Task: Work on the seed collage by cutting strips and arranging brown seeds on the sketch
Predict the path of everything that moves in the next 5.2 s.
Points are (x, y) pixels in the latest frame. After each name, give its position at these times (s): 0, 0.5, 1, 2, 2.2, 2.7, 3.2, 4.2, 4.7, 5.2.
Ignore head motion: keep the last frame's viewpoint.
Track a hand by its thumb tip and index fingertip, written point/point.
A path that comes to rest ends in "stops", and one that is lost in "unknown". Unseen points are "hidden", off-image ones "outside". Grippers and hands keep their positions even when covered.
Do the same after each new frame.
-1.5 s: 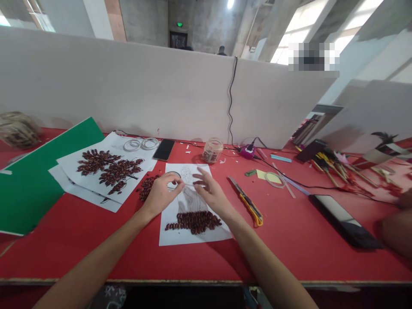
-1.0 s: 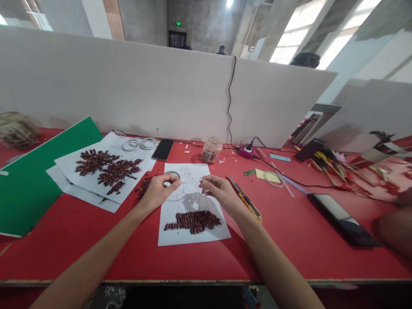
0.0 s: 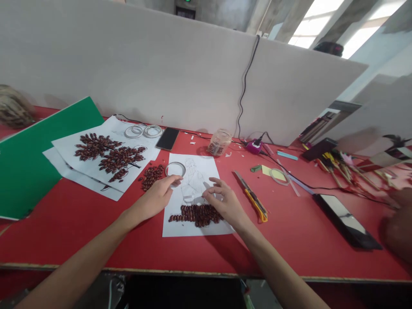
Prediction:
white tape strip: (192, 189) (193, 196) (194, 198) (194, 199) (194, 199) (195, 199) stops
left hand: (171, 188)/(184, 180) (176, 192)/(185, 196) (179, 193)/(187, 197) (180, 194)/(188, 198) (180, 194)/(187, 197) (180, 199)/(188, 200) stops
right hand: (205, 193)/(203, 197) (206, 194)/(206, 200) (206, 194)/(206, 202) (206, 194)/(207, 203) (207, 194)/(207, 202) (207, 195)/(208, 203) (207, 195)/(208, 202) (204, 195)/(206, 201) (205, 195)/(207, 202) (215, 192)/(214, 194)

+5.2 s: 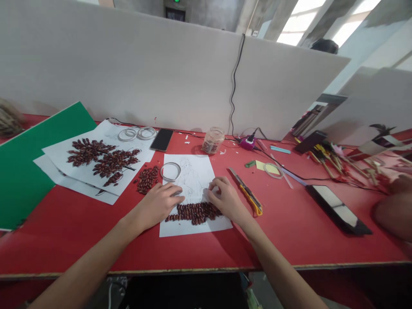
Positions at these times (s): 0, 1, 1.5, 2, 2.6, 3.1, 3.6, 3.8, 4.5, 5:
yellow utility knife: (247, 192) (247, 192) (246, 189) (245, 195) (222, 210) (222, 210) (221, 210) (220, 209) (220, 193) (214, 192)
left hand: (176, 200)/(183, 201) (171, 200)/(180, 201) (190, 205)/(192, 195) (190, 225)/(191, 190) (187, 220)/(191, 197) (188, 220)/(191, 198) (188, 220)/(192, 200) (188, 221)/(192, 200) (187, 219)/(191, 202) (187, 216)/(188, 203)
right hand: (210, 190)/(210, 192) (223, 194)/(211, 191) (241, 190)/(246, 191) (244, 197)/(244, 195) (229, 213)/(221, 208) (229, 214)/(220, 209) (228, 213)/(218, 209) (227, 213)/(218, 209) (224, 191)/(226, 198) (217, 190)/(229, 196)

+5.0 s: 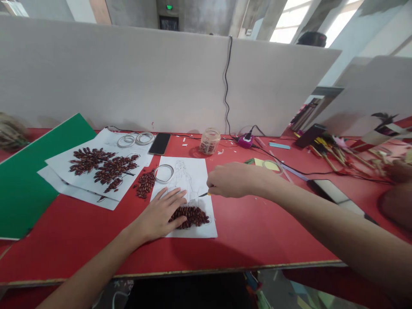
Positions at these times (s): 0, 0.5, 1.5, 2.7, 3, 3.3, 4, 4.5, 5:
yellow utility knife: (210, 192) (209, 191) (223, 201) (218, 194) (218, 193) (219, 193) stops
left hand: (186, 218)/(187, 205) (184, 215)/(187, 205) (191, 198)/(191, 201) stops
right hand: (212, 190)/(224, 195) (212, 191)/(218, 195) (228, 204)/(218, 198) (224, 191)/(210, 195) (224, 191)/(210, 194) (225, 192)/(212, 195) stops

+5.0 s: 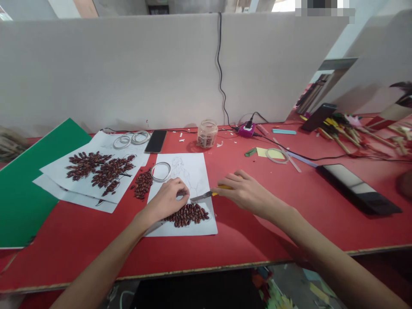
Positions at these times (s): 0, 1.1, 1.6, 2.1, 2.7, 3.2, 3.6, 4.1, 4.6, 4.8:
yellow utility knife: (216, 191) (218, 193) (217, 195) (216, 194) (229, 168) stops
thin white tape roll: (161, 172) (161, 172) (161, 172) (161, 172) (173, 171) (176, 173) (177, 171) (174, 171) (179, 175) (179, 176)
left hand: (187, 194)/(188, 199) (183, 194)/(183, 197) (120, 207)/(117, 211) (128, 211)/(137, 200) (177, 174)/(180, 175) (183, 178)/(188, 175) (181, 177)/(185, 179) (178, 176)/(182, 175) (178, 178)/(183, 178) (182, 179)/(185, 179)
right hand: (225, 188)/(212, 191) (226, 190)/(213, 191) (227, 192)/(213, 193) (225, 193)/(213, 193) (203, 174)/(197, 163) (186, 179)/(182, 179) (192, 171)/(193, 173) (195, 169)/(196, 162) (190, 176)/(190, 172) (188, 178)/(188, 174)

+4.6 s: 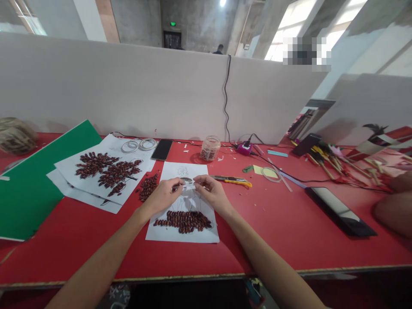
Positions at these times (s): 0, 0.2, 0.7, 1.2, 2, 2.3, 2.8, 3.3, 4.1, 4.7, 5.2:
thin white tape roll: (183, 183) (184, 184) (181, 187) (171, 176) stops
white tape strip: hidden hidden hidden (194, 185) (190, 184) (191, 188) (193, 196) (193, 198) (194, 198) stops
left hand: (183, 186)/(187, 186) (187, 187)/(189, 187) (187, 188)/(190, 191) (180, 181)/(182, 180) (187, 183)/(187, 185) (189, 187)/(190, 188) (184, 187)/(188, 186) (186, 192)/(189, 191) (191, 198)/(191, 193) (194, 202)/(194, 193) (194, 202)/(194, 193)
right hand: (195, 185)/(195, 181) (193, 186)/(193, 183) (192, 188)/(190, 180) (195, 187)/(197, 177) (195, 187)/(193, 185) (193, 187)/(194, 191) (203, 201)/(199, 205) (203, 203)/(200, 207) (201, 200)/(200, 209) (202, 201)/(200, 207) (210, 197)/(207, 203)

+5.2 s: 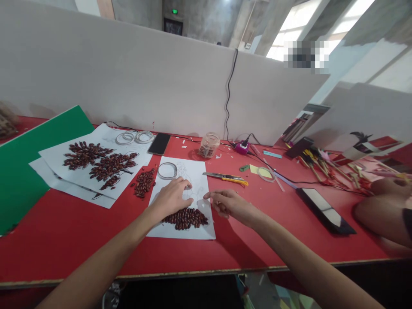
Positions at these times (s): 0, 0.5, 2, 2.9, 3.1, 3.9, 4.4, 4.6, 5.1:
yellow utility knife: (227, 178) (227, 178) (220, 208) (221, 208) (221, 208) (220, 210) (219, 214) stops
right hand: (209, 194)/(205, 199) (210, 209)/(195, 205) (228, 212)/(221, 206) (228, 212)/(221, 206) (229, 212)/(221, 207) (227, 214)/(221, 207) (236, 220)/(219, 215) (233, 222)/(217, 218) (235, 220)/(220, 212)

